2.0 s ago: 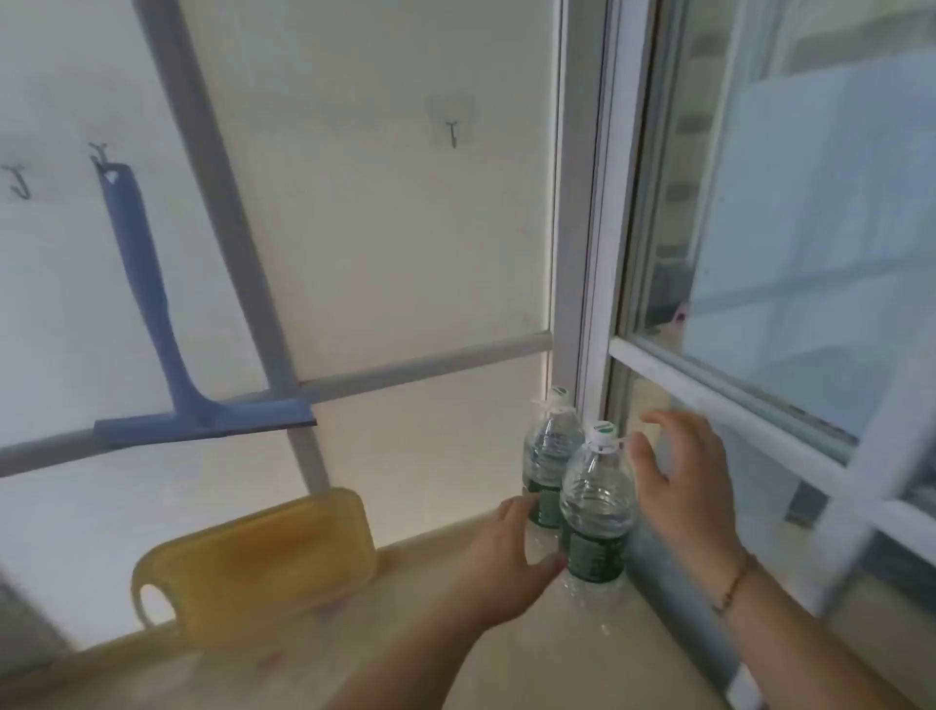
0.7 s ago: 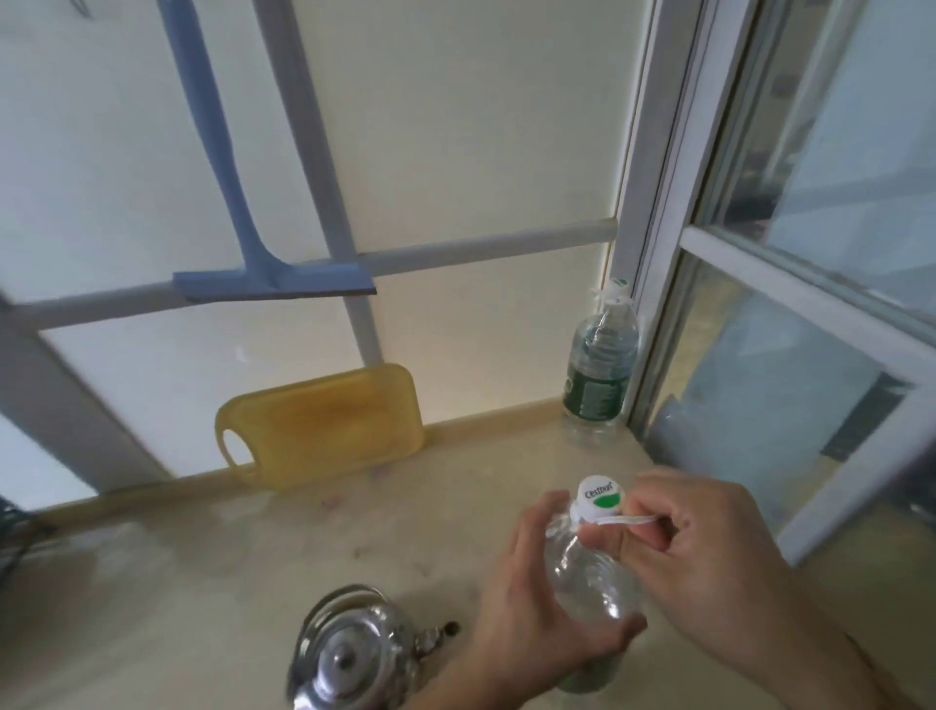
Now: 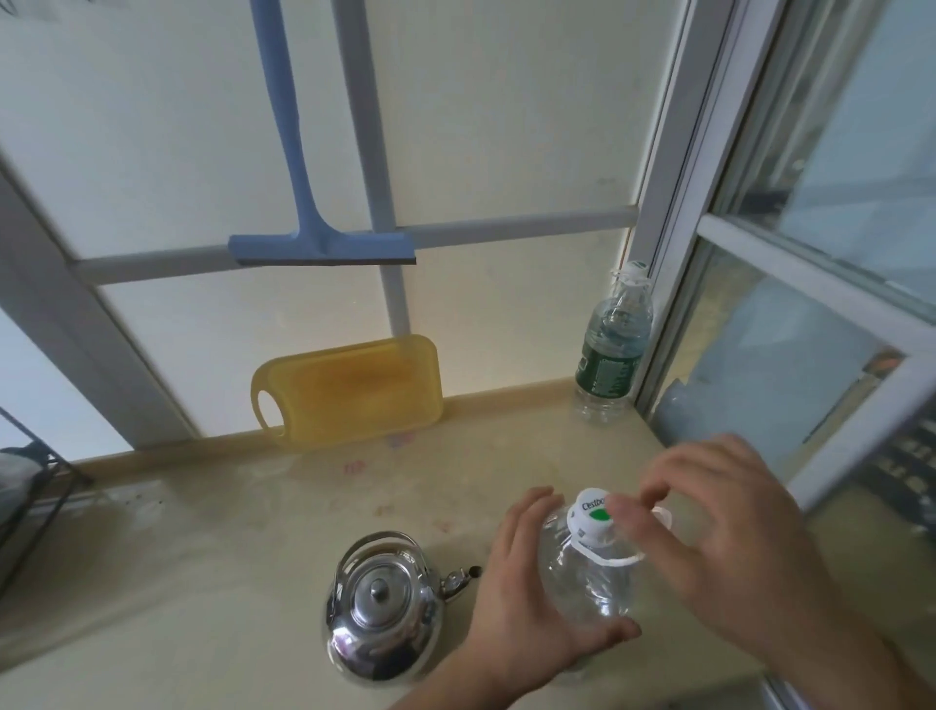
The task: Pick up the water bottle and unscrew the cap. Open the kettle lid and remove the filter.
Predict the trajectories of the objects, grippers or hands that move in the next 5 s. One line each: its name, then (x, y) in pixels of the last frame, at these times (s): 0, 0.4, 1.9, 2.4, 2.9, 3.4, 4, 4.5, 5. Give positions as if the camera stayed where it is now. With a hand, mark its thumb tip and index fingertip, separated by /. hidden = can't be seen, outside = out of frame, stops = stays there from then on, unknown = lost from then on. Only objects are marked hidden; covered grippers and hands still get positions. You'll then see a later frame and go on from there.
white bottle cap: (592, 509) (587, 506) (715, 524) (628, 636) stops
stainless steel kettle: (383, 610) (383, 610) (383, 610) (383, 610) (383, 610) (383, 610) (383, 610) (383, 610) (451, 635)
round steel kettle lid with knob: (380, 591) (380, 591) (380, 591) (380, 591) (382, 591) (376, 582) (216, 637) (190, 686) (190, 688)
left hand: (641, 628)/(565, 493) (651, 565)/(612, 500) (541, 616)/(501, 529) (447, 652)/(447, 622) (386, 626)/(384, 591) (365, 625)/(367, 572) (224, 658)/(201, 597) (193, 701)/(176, 647) (409, 618)/(367, 552)
right hand: (605, 504)/(643, 529) (534, 485)/(604, 501) (702, 537)/(712, 532) (613, 669)/(623, 660) unknown

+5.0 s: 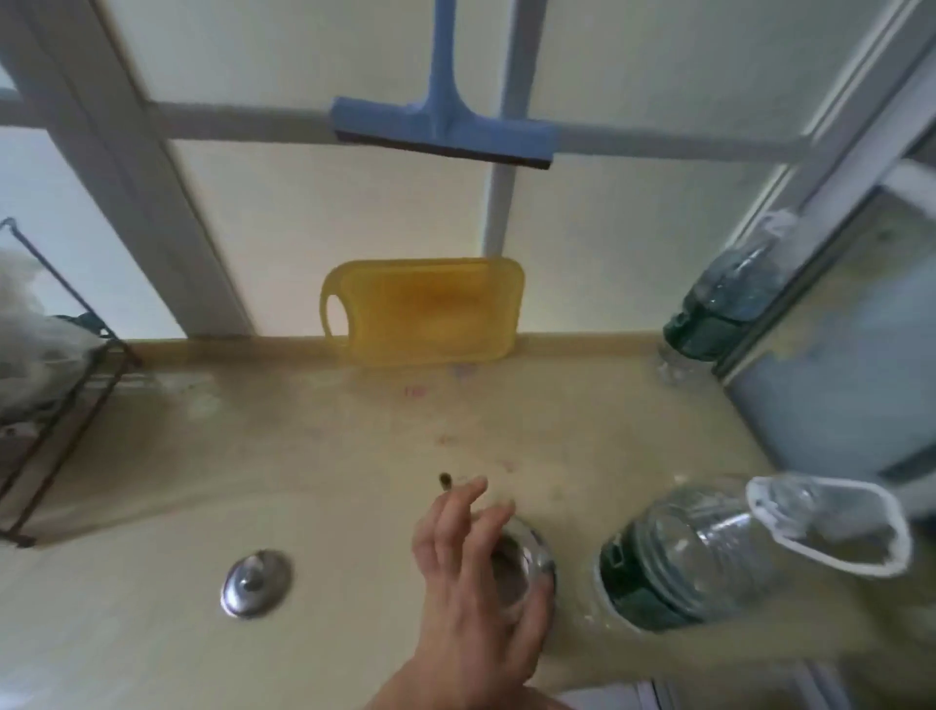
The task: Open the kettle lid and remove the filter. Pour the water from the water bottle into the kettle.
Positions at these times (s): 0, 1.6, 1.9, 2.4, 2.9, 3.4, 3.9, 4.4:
stainless steel kettle: (512, 571) (478, 548) (460, 521) (453, 521) stops
left hand: (536, 570)/(498, 495) (489, 607)/(420, 506) (461, 579)/(419, 461) unknown
right hand: outside (512, 534)/(537, 500) (471, 547)/(509, 519) unknown

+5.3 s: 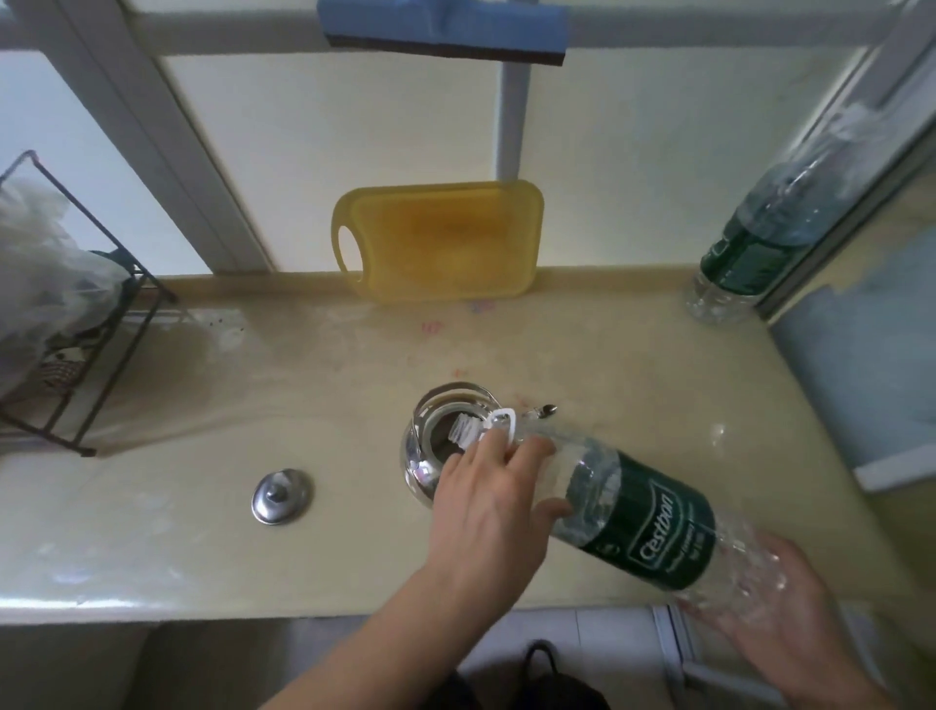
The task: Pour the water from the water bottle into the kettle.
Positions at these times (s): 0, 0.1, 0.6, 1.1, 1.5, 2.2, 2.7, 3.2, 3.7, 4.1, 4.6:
clear water bottle with green label: hidden (622, 510) (637, 519) (651, 515) (657, 514) (655, 518) (658, 517) (662, 520) (663, 521) (667, 521) (670, 523)

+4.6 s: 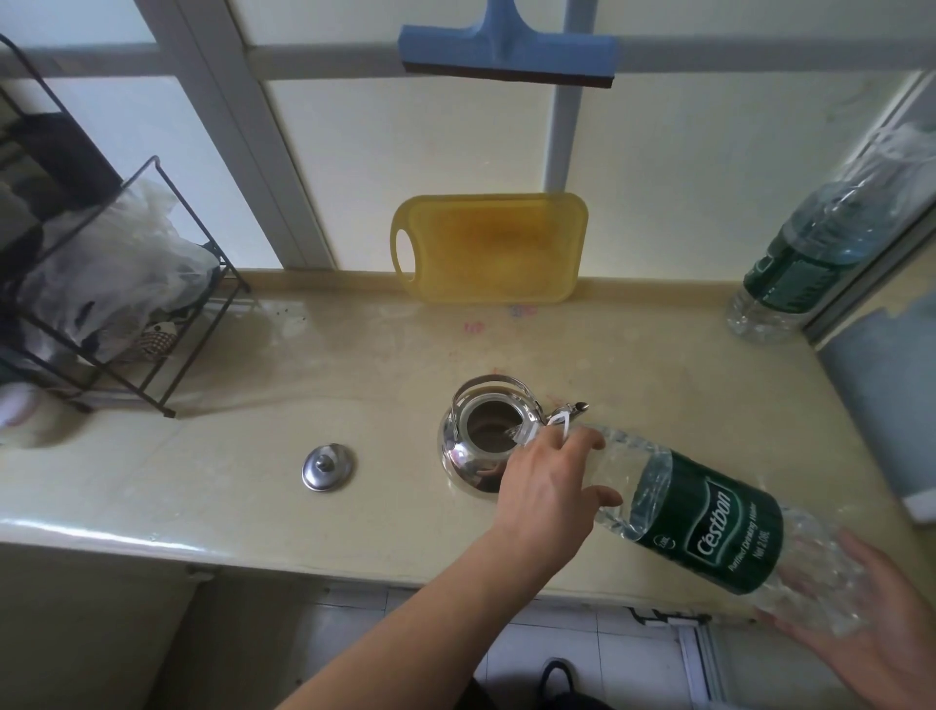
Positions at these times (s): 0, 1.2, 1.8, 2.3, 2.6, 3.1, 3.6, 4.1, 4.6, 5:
right hand: (830, 534)/(775, 521) (851, 542)/(792, 514) (846, 542)/(784, 521) (837, 538)/(779, 528) (850, 556)/(779, 531) (850, 547)/(788, 524) (853, 545)/(789, 525) (843, 534)/(795, 521) (840, 531)/(795, 513) (852, 530)/(787, 508)

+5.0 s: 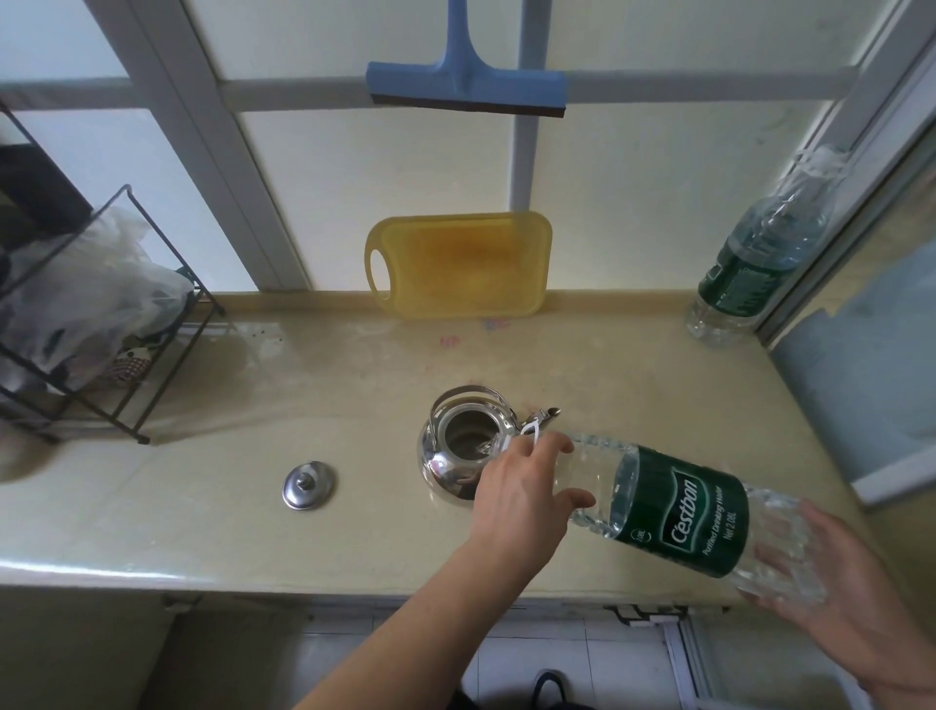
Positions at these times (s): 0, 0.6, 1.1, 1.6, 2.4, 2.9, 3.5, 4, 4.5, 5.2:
clear water bottle with green label: (665, 505) (662, 499) (663, 499) (659, 501) (647, 508) (654, 501) (642, 489) (654, 486) (645, 484) (636, 479)
left hand: (597, 489)/(568, 438) (595, 483)/(566, 434) (595, 485)/(564, 437) (596, 490)/(567, 442) (591, 477)/(574, 428) (596, 450)/(590, 415) (628, 444)/(605, 399) (648, 451)/(616, 401) (627, 480)/(593, 423) (607, 479)/(573, 428)
right hand: (795, 509)/(743, 495) (803, 513)/(744, 492) (785, 494)/(747, 485) (781, 496)/(737, 495) (761, 522)/(708, 513) unknown

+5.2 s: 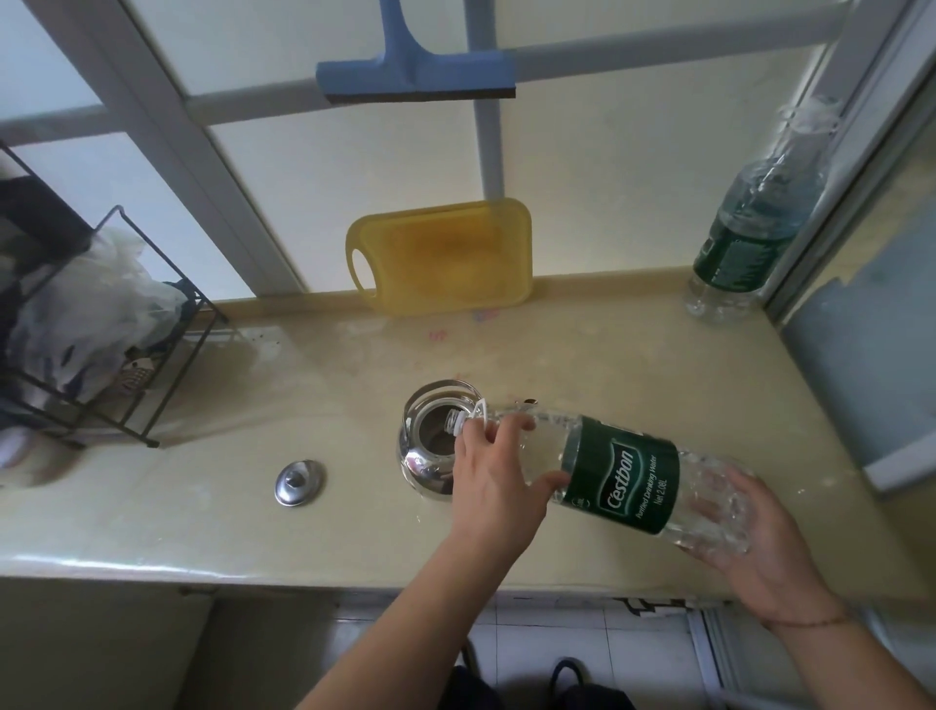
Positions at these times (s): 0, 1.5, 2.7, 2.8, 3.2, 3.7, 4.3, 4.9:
clear water bottle with green label: (604, 471) (611, 465) (614, 461) (614, 461) (614, 459) (611, 460) (628, 454) (659, 464)
left hand: (568, 472)/(533, 421) (572, 469)/(534, 421) (572, 465)/(535, 419) (572, 464)/(534, 417) (572, 464)/(534, 417) (572, 462)/(534, 415) (617, 400)/(627, 377) (677, 467)/(695, 472)
right hand: (708, 486)/(699, 462) (727, 453)/(712, 444) (739, 461)/(714, 436) (731, 460)/(708, 438) (737, 452)/(715, 433) (739, 441)/(712, 431) (683, 502)/(645, 499) (668, 518)/(668, 534)

